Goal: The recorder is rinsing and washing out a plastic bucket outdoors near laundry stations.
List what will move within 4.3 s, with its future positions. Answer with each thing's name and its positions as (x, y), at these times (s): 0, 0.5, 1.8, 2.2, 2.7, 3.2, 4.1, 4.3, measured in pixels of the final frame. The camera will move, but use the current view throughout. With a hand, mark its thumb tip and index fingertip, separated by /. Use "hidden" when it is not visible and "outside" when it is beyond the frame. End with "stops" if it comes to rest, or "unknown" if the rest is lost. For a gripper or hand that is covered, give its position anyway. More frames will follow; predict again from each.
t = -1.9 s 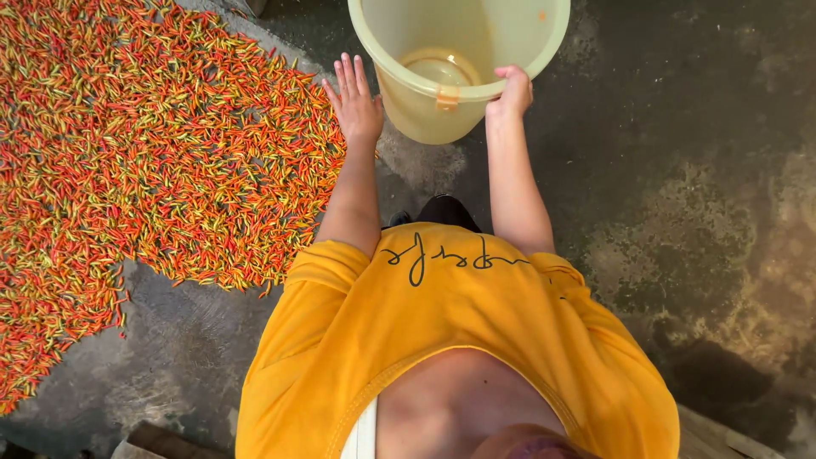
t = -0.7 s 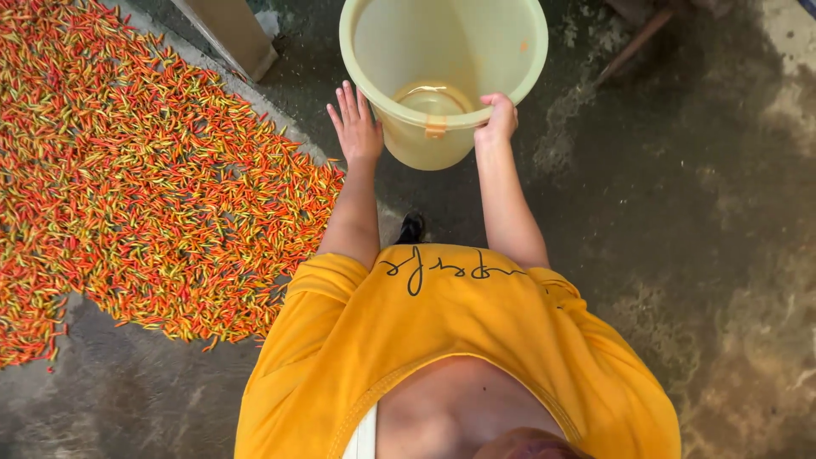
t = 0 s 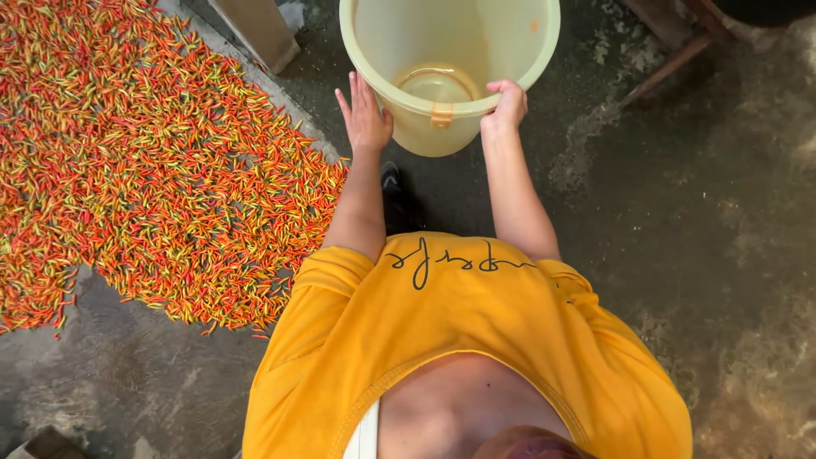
pale yellow plastic bucket: (446, 60) outside outside outside outside outside outside outside
left hand: (387, 109)/(361, 69) (361, 50)/(337, 11) outside outside outside outside outside outside
right hand: (498, 82)/(506, 76) (471, 30)/(478, 26) outside outside outside outside outside outside

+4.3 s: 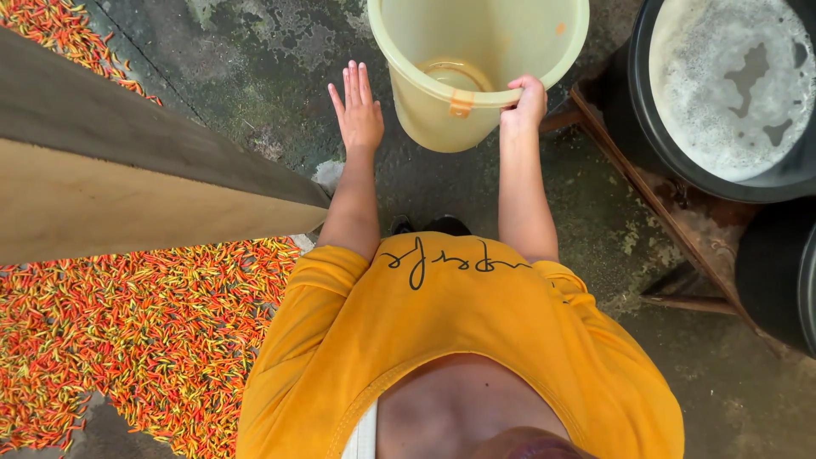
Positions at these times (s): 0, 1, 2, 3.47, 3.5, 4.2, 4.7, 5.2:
pale yellow plastic bucket: (473, 56) outside outside outside outside outside outside outside
left hand: (376, 102)/(358, 63) (415, 1)/outside outside outside outside outside outside outside
right hand: (517, 81)/(525, 81) outside outside outside outside outside outside outside

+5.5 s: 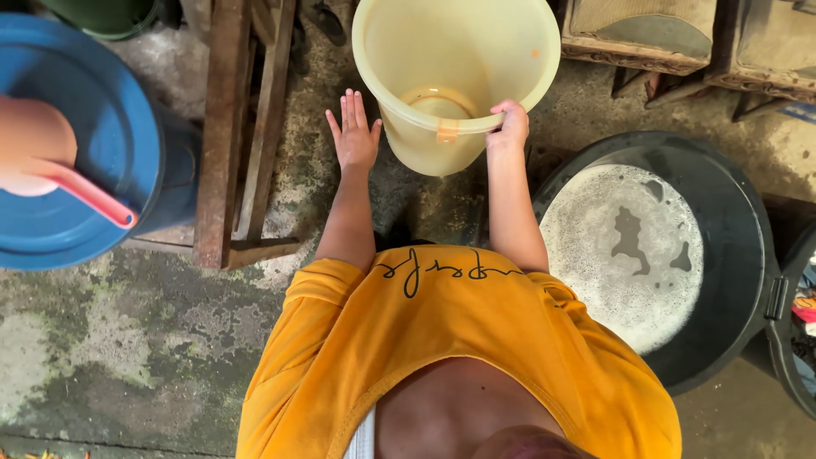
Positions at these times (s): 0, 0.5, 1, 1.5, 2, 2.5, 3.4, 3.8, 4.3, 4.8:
pale yellow plastic bucket: (453, 73) (488, 48) (522, 8) outside (567, 1) outside (688, 3) (704, 17) (749, 16) (788, 5)
left hand: (379, 119)/(356, 89) (414, 71)/(398, 36) (441, 12)/outside outside outside outside outside outside outside outside
right hand: (499, 105)/(507, 106) (524, 89)/(531, 88) (550, 55)/(558, 56) (567, 43)/(576, 46) (585, 46)/(592, 46) (614, 44)/(620, 46) (687, 53)/(693, 58) (699, 67)/(701, 75) (732, 64)/(734, 72) (762, 46)/(765, 57)

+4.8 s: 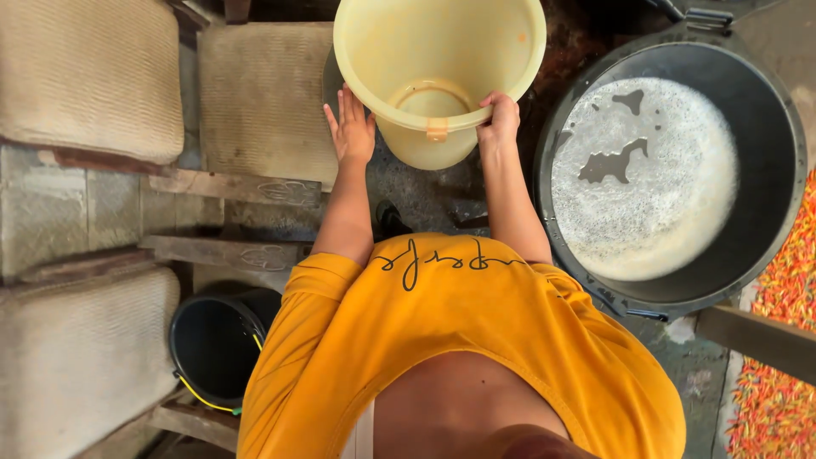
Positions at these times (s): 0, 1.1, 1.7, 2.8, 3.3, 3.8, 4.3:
pale yellow plastic bucket: (437, 69) (431, 20) outside outside outside outside outside
left hand: (372, 115)/(353, 88) (361, 62)/(348, 36) outside outside outside outside outside
right hand: (487, 99)/(493, 90) (478, 48)/(485, 41) outside outside outside outside outside

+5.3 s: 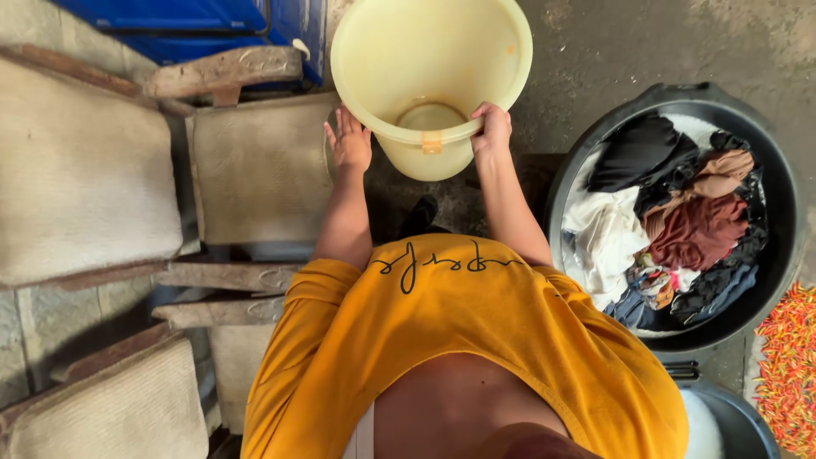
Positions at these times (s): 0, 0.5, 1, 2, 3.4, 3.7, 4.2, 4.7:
pale yellow plastic bucket: (430, 80) (456, 65) (480, 48) outside outside outside outside (566, 7)
left hand: (370, 126)/(350, 102) (392, 112)/(376, 89) (409, 87)/(395, 63) outside outside outside outside outside
right hand: (476, 111)/(489, 102) (500, 99)/(514, 90) (518, 86)/(533, 78) (554, 9)/(569, 17) (611, 7)/(623, 17) (619, 17)/(630, 25) (604, 29)/(607, 38) (566, 51)/(572, 59)

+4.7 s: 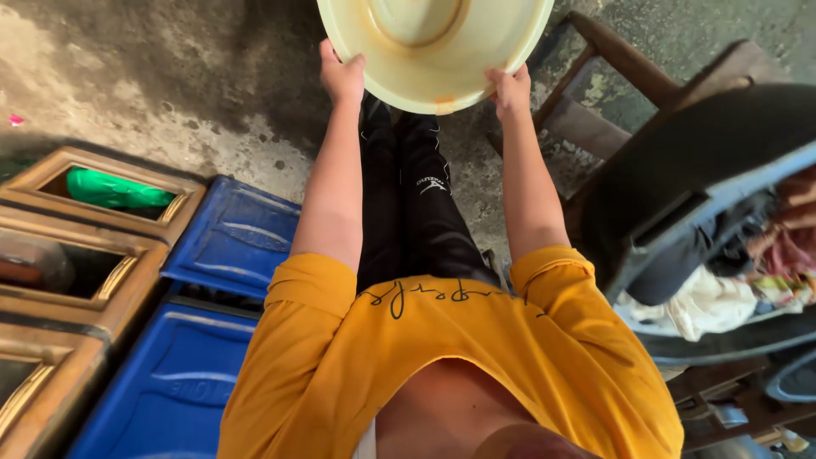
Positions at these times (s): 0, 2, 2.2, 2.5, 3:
pale yellow plastic bucket: (431, 36) outside (469, 10) (460, 20) (457, 32)
left hand: (359, 53)/(339, 35) outside outside outside (394, 32)/(375, 29)
right hand: (488, 70)/(500, 52) outside outside (535, 7)/(560, 9) (528, 34)/(551, 32)

